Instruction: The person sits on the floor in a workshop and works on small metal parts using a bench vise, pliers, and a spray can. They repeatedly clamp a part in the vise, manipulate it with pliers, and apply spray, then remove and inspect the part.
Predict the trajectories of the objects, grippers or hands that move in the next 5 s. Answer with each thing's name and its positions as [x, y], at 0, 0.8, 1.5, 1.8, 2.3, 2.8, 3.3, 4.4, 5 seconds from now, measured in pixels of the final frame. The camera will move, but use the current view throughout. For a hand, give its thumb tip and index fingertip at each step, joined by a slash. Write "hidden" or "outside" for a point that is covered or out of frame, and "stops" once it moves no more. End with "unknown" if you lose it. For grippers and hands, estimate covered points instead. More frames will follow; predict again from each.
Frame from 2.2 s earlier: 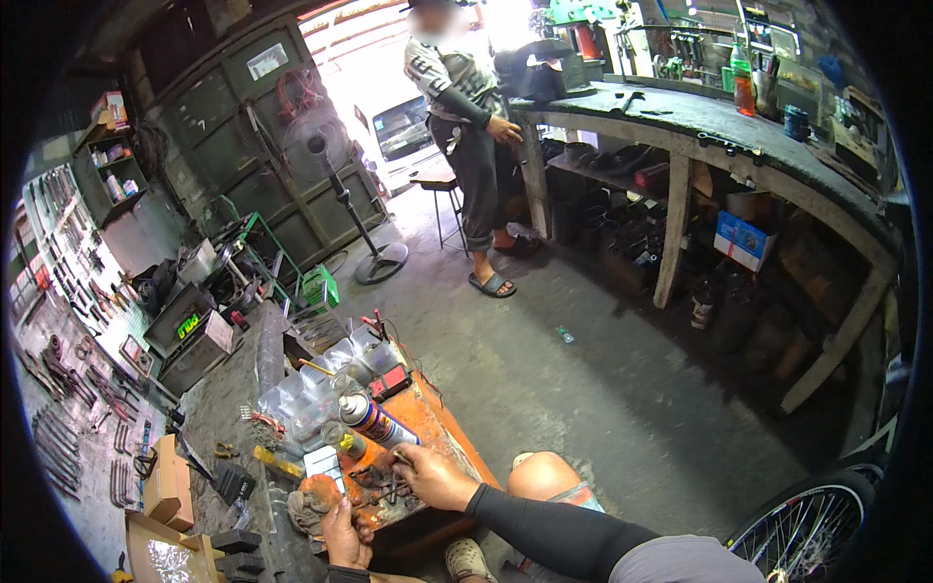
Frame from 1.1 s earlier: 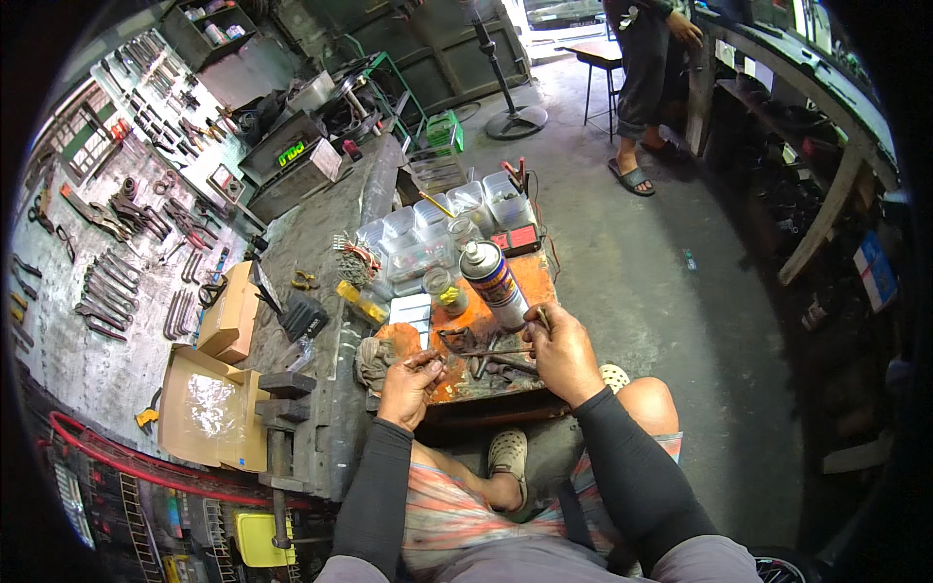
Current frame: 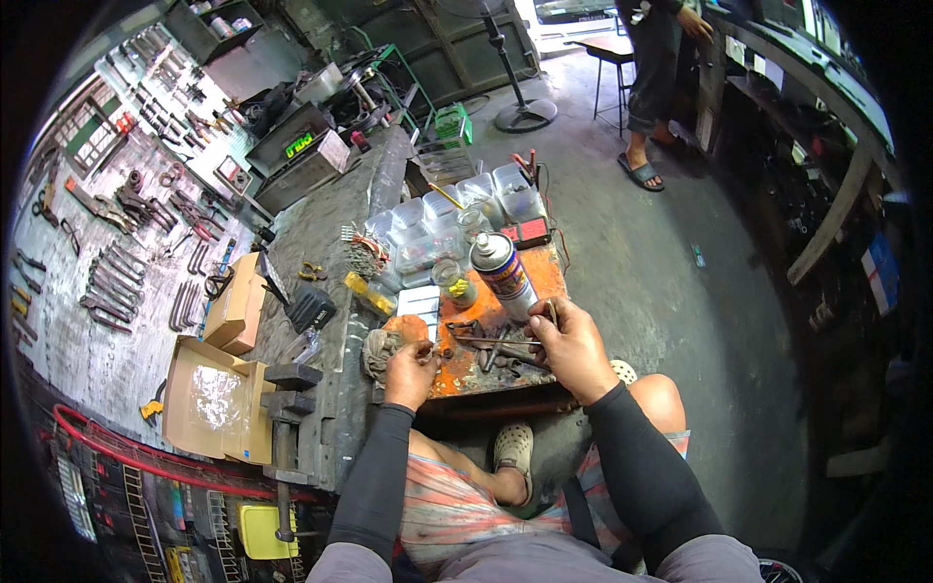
thin metal rod with brass fitting: [503, 341] [316, 397] [324, 391] [310, 381] [302, 375] stops
steel bench vise handle: [284, 514] [298, 546] [257, 523] [321, 537] [319, 533] [318, 535] [270, 518] [322, 535] [292, 543]
left hand: [434, 359]/[427, 345] [297, 540]/[304, 539] [269, 535]/[269, 518] [378, 556]/[376, 525] [371, 558]/[378, 538] [373, 551]/[371, 522] [319, 528]/[316, 512] [342, 560]/[351, 534] [331, 554]/[328, 537]
right hand: [532, 319]/[531, 318] [336, 394]/[325, 386] [334, 376]/[338, 376] [332, 376]/[336, 375] [328, 380]/[330, 370] [329, 383]/[332, 373] [332, 380]/[333, 371] [324, 377]/[324, 365] [327, 376]/[325, 365]

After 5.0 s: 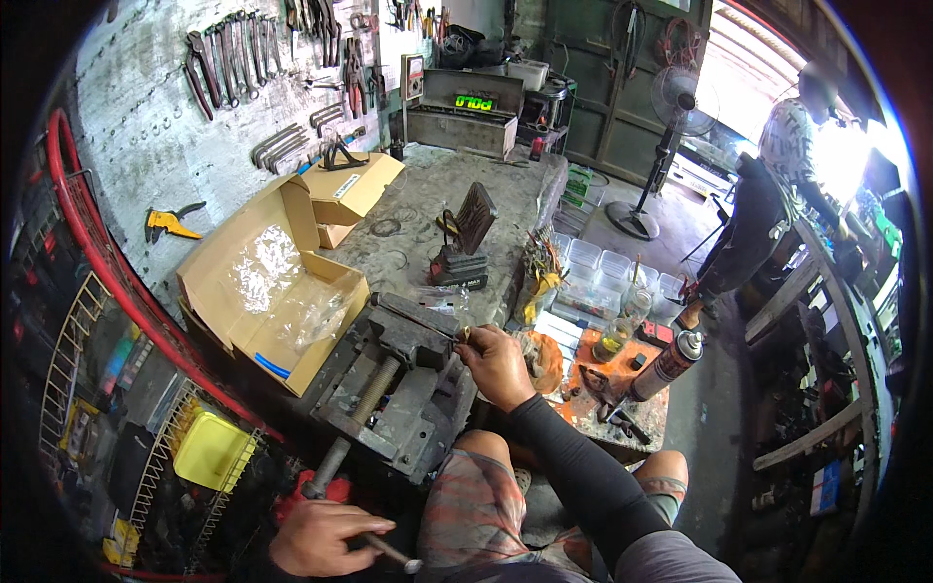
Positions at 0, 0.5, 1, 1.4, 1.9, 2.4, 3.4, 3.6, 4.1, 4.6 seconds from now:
steel bench vise handle: [370, 538] [348, 512] [356, 509] [337, 498] [339, 500] [265, 451] [341, 509] [366, 529] [254, 453] [272, 455]
left hand: [380, 550]/[388, 530] [436, 551]/[424, 530] [398, 538]/[397, 534] [369, 516]/[346, 504] [378, 509]/[367, 497] [248, 470]/[223, 418] [278, 478]/[286, 472] [331, 494]/[372, 500] [198, 454]/[208, 420] [259, 466]/[272, 436]

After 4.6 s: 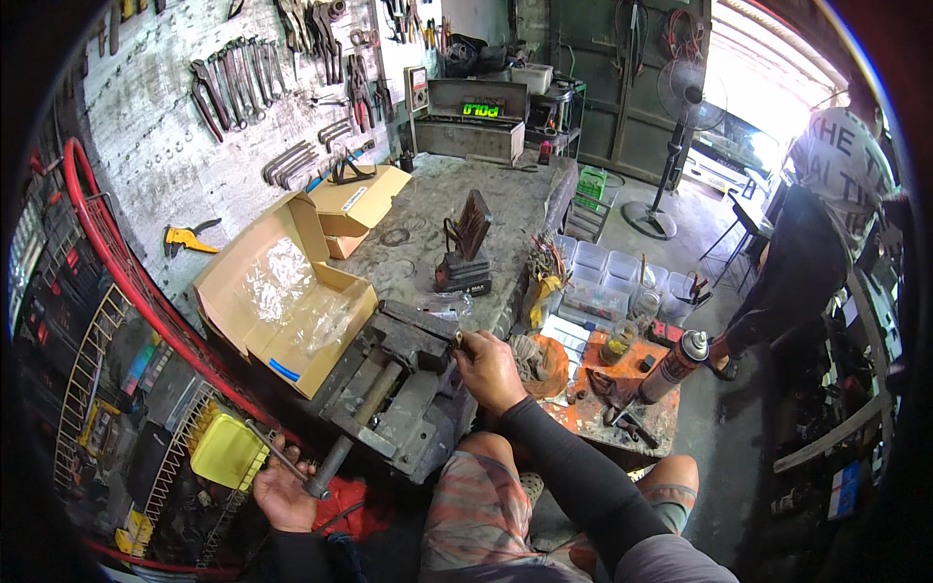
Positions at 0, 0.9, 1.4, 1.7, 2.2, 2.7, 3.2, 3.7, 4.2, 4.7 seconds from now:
thin metal rod with brass fitting: [434, 332] [444, 333] [444, 337] [443, 337] [451, 343] stops
steel bench vise handle: [280, 455] [366, 522] [362, 521] [354, 514] [350, 508] [329, 502] [363, 512] stops
small T-shaped metal hammer: [636, 427] [636, 427] [636, 427] [636, 427] [635, 419] [634, 411] [631, 411] [633, 410] [492, 322] [416, 290]
left hand: [268, 465]/[282, 438] [432, 540]/[413, 532] [437, 550]/[414, 540] [429, 540]/[409, 533] [413, 532]/[403, 533] [389, 533]/[376, 528] [545, 417]/[546, 407] [467, 355]/[473, 338] [468, 355]/[480, 338] [465, 355]/[481, 338]
right hand: [457, 353]/[460, 340] [452, 351]/[458, 337] [451, 354]/[455, 339] [453, 356]/[455, 335] [567, 395]/[567, 382] [623, 415]/[629, 406] [631, 413]/[632, 407] [648, 422]/[651, 411] [538, 328]/[539, 317] [454, 286]/[480, 282]

